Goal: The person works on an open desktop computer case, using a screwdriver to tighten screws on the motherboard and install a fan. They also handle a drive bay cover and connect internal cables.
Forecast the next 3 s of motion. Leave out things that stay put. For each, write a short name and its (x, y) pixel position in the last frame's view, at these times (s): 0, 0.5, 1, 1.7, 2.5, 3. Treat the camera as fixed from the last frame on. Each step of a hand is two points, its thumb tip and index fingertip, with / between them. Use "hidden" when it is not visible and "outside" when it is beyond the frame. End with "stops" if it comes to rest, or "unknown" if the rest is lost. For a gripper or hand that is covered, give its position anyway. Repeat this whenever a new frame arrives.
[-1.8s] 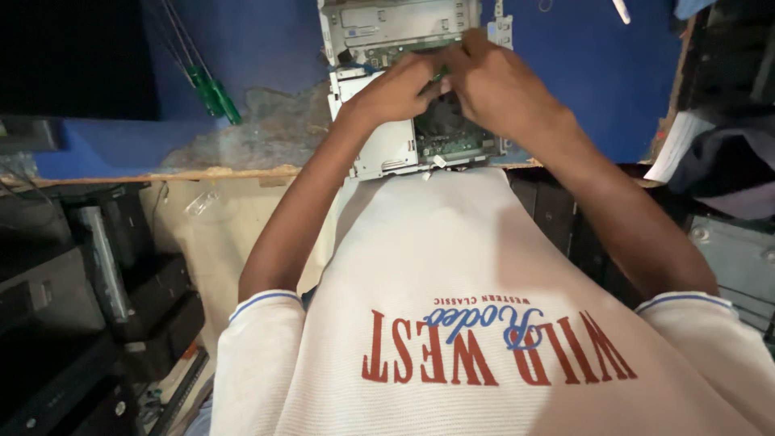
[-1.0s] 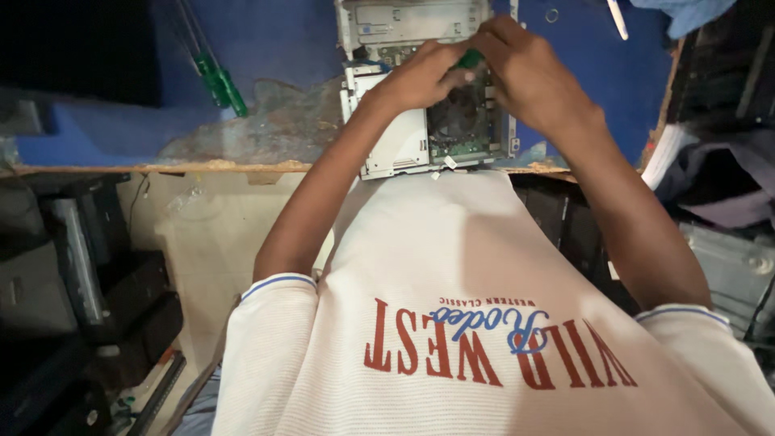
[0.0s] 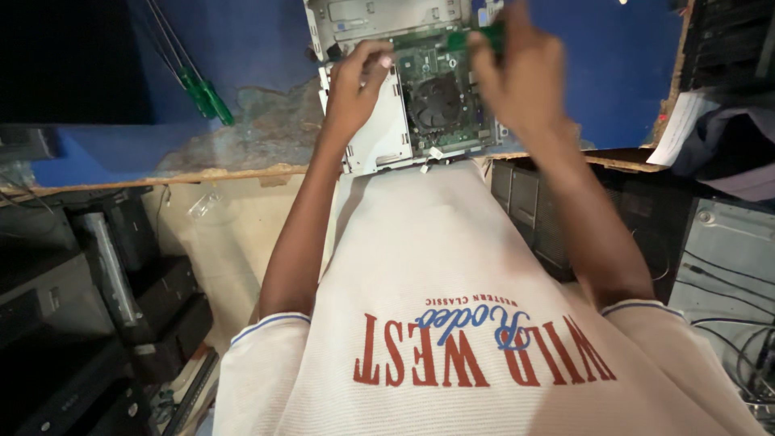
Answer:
green-handled screwdriver: (455, 41) (504, 126) (464, 126) (428, 113) (433, 113) (437, 121)
left hand: (389, 59)/(390, 46) (373, 66)/(373, 57) (373, 65)/(371, 55) (416, 110)/(429, 76) (411, 116)/(414, 99) (415, 116)/(413, 104)
right hand: (478, 39)/(497, 35) (529, 125)/(538, 120) (477, 128)/(492, 119) (443, 128)/(439, 101) (454, 115)/(452, 102) (454, 135)/(461, 116)

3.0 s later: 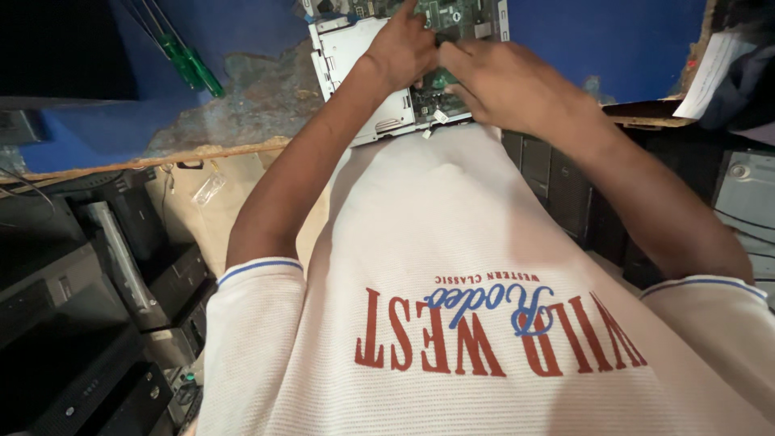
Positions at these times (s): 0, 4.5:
left hand: (415, 78)/(413, 66) (412, 97)/(402, 96)

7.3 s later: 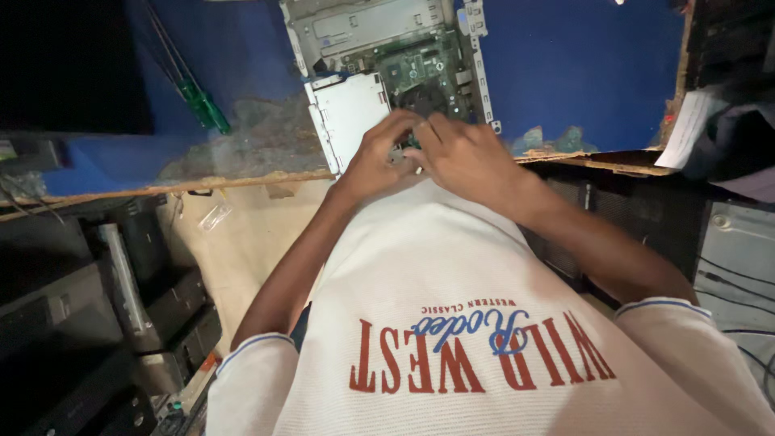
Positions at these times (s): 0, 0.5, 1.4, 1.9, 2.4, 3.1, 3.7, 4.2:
green-handled screwdriver: (411, 140) (409, 142) (412, 143) (415, 146) (420, 150) (417, 163) (407, 164) (409, 169)
left hand: (410, 161)/(415, 129) (400, 154)/(405, 129) (404, 160)/(420, 128) (410, 163)/(419, 135) (410, 167)/(425, 136) (414, 174)/(421, 145) (405, 180)/(411, 167) (410, 188)/(415, 165)
right hand: (422, 152)/(421, 127) (412, 156)/(426, 134) (417, 154)/(421, 134) (424, 165)/(425, 138) (423, 166)/(430, 145) (408, 177)/(423, 155) (394, 158)/(388, 158) (408, 156)/(405, 160)

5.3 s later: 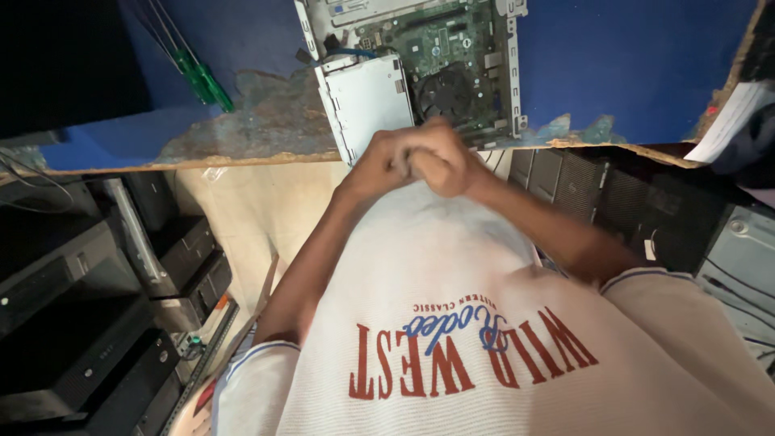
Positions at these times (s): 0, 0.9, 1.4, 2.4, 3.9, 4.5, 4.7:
green-handled screwdriver: (409, 160) (405, 159) (428, 163) (508, 101) (450, 47) stops
left hand: (418, 169)/(430, 141) (417, 167)/(417, 142) (423, 172)/(432, 147) (384, 129)/(384, 112) (453, 63)/(459, 30) (446, 56)/(452, 38) (446, 55)/(447, 46)
right hand: (414, 154)/(406, 169) (403, 152)/(392, 157) (411, 180)/(416, 157) (527, 111)/(546, 107) (450, 55)/(470, 39) (456, 49)/(461, 22) (474, 67)/(460, 30)

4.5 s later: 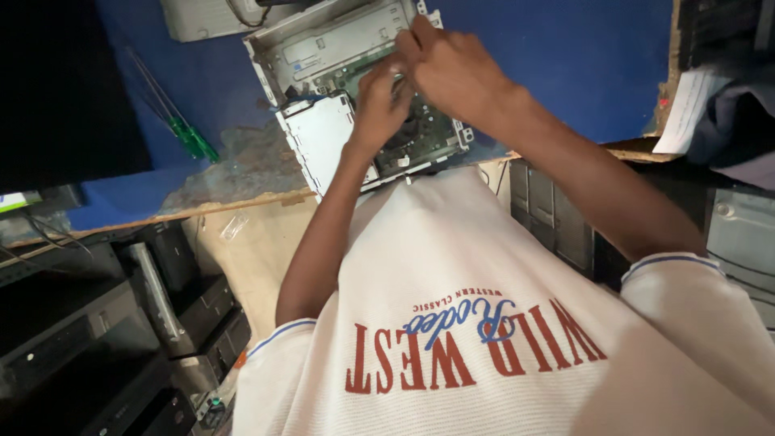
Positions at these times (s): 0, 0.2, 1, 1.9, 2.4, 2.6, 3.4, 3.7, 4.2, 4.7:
green-handled screwdriver: (404, 65) (405, 66) (421, 54) (416, 62) (408, 73) (414, 73) (418, 67) (414, 73) (417, 70) (416, 60)
left hand: (407, 81)/(409, 63) (409, 80)/(408, 72) (417, 81)/(417, 54) (413, 89)/(420, 58) (412, 91)/(418, 83) (414, 90)/(415, 79) (418, 88)/(418, 78) (417, 92)/(420, 74) (415, 90)/(418, 59) (420, 95)/(424, 89)
right hand: (409, 70)/(408, 48) (422, 81)/(403, 51) (417, 74)/(445, 47) (407, 82)/(423, 57) (417, 86)/(415, 64) (425, 88)/(416, 61) (410, 73)/(421, 57) (420, 89)/(407, 65) (421, 83)/(421, 52) (411, 76)/(431, 53)

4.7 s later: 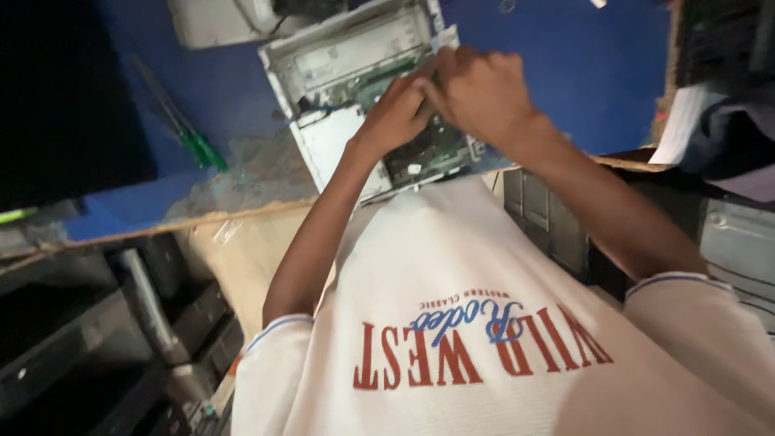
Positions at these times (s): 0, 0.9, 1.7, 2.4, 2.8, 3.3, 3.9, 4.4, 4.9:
green-handled screwdriver: (432, 75) (434, 84) (437, 79) (431, 90) (429, 92) (430, 80) (436, 72) (435, 85) (429, 89)
left hand: (434, 109)/(438, 103) (436, 109)/(437, 99) (434, 107)/(440, 95) (430, 110)/(440, 84) (428, 109)/(434, 84) (428, 111)/(435, 94) (433, 106)/(436, 100) (428, 112)/(438, 88) (426, 113)/(435, 84)
right hand: (428, 89)/(448, 69) (431, 91)/(450, 74) (425, 84)/(451, 69) (428, 96)/(432, 79) (433, 101)/(433, 78) (429, 92)/(437, 73) (424, 86)/(447, 64) (429, 102)/(443, 75) (425, 98)/(436, 79)

